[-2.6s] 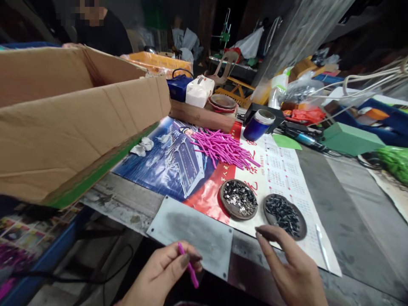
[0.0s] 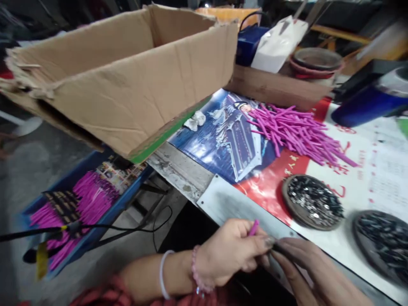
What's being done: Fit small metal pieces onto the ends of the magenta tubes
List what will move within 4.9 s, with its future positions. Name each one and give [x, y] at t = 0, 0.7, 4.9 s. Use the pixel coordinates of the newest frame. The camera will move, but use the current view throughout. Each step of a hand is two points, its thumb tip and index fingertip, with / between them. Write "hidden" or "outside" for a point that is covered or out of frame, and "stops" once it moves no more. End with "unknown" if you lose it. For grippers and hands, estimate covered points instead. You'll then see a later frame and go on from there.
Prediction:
magenta tube: [253, 229] [274, 254] [264, 252]
left hand: [284, 236]/[267, 247] [265, 254]/[268, 263] [268, 259]/[270, 257]

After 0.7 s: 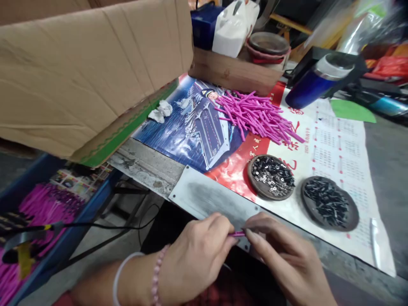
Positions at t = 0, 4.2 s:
magenta tube: [237, 234] [228, 234]
left hand: [230, 236]/[233, 243] [225, 242]/[234, 237]
right hand: [248, 231]/[245, 237] [227, 241]/[227, 227]

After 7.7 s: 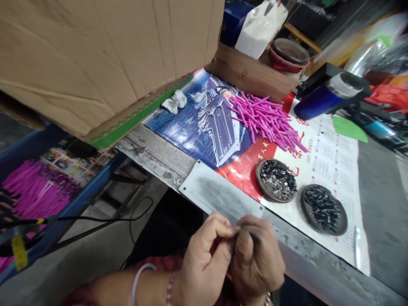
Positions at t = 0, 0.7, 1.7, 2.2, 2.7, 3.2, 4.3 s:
magenta tube: hidden [236, 229] [236, 237] [237, 232] [238, 227] [239, 222] [242, 240]
left hand: [229, 235]/[237, 244] [225, 232]/[236, 235] [228, 235]/[235, 245] [224, 205]/[227, 211] [227, 206]/[236, 213] [232, 227]/[236, 228] [232, 244]/[237, 255]
right hand: [240, 229]/[233, 235] [230, 229]/[232, 233] [260, 218]/[249, 247] [265, 243]/[261, 240] [252, 234]/[250, 232] [239, 226]/[237, 228] [265, 235]/[249, 236]

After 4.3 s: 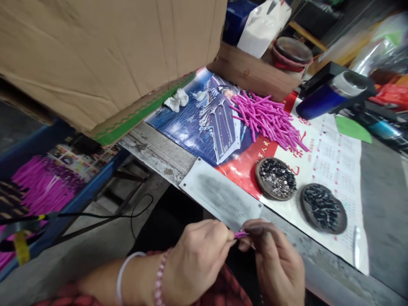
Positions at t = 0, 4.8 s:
magenta tube: [240, 235] [182, 134]
left hand: [230, 238]/[235, 248] [240, 211]/[236, 227]
right hand: [262, 230]/[247, 231] [280, 170]/[279, 177]

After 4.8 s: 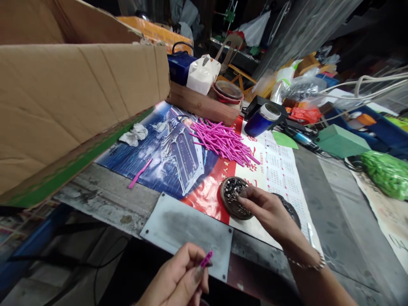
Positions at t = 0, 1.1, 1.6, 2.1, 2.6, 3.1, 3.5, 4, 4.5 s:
magenta tube: [205, 261] [206, 233] [211, 248] [224, 266] [217, 270] [213, 268] [216, 265] [214, 265] [209, 262]
small metal piece: hidden hidden hidden [236, 263] [224, 264] hidden hidden hidden hidden
left hand: [205, 258]/[207, 277] [229, 238]/[214, 249] [221, 250]/[211, 272] [217, 267]/[221, 274] [216, 276]/[211, 288] [208, 273]/[205, 284] [207, 270]/[206, 281] [207, 269]/[208, 272] [202, 279]/[217, 274]
right hand: [239, 195]/[240, 201] [219, 256]/[216, 243] [229, 255]/[221, 250] [239, 263]/[238, 269] [227, 265]/[228, 273] [224, 270]/[217, 272] [224, 268]/[222, 271] [223, 260]/[229, 275] [233, 242]/[233, 244]

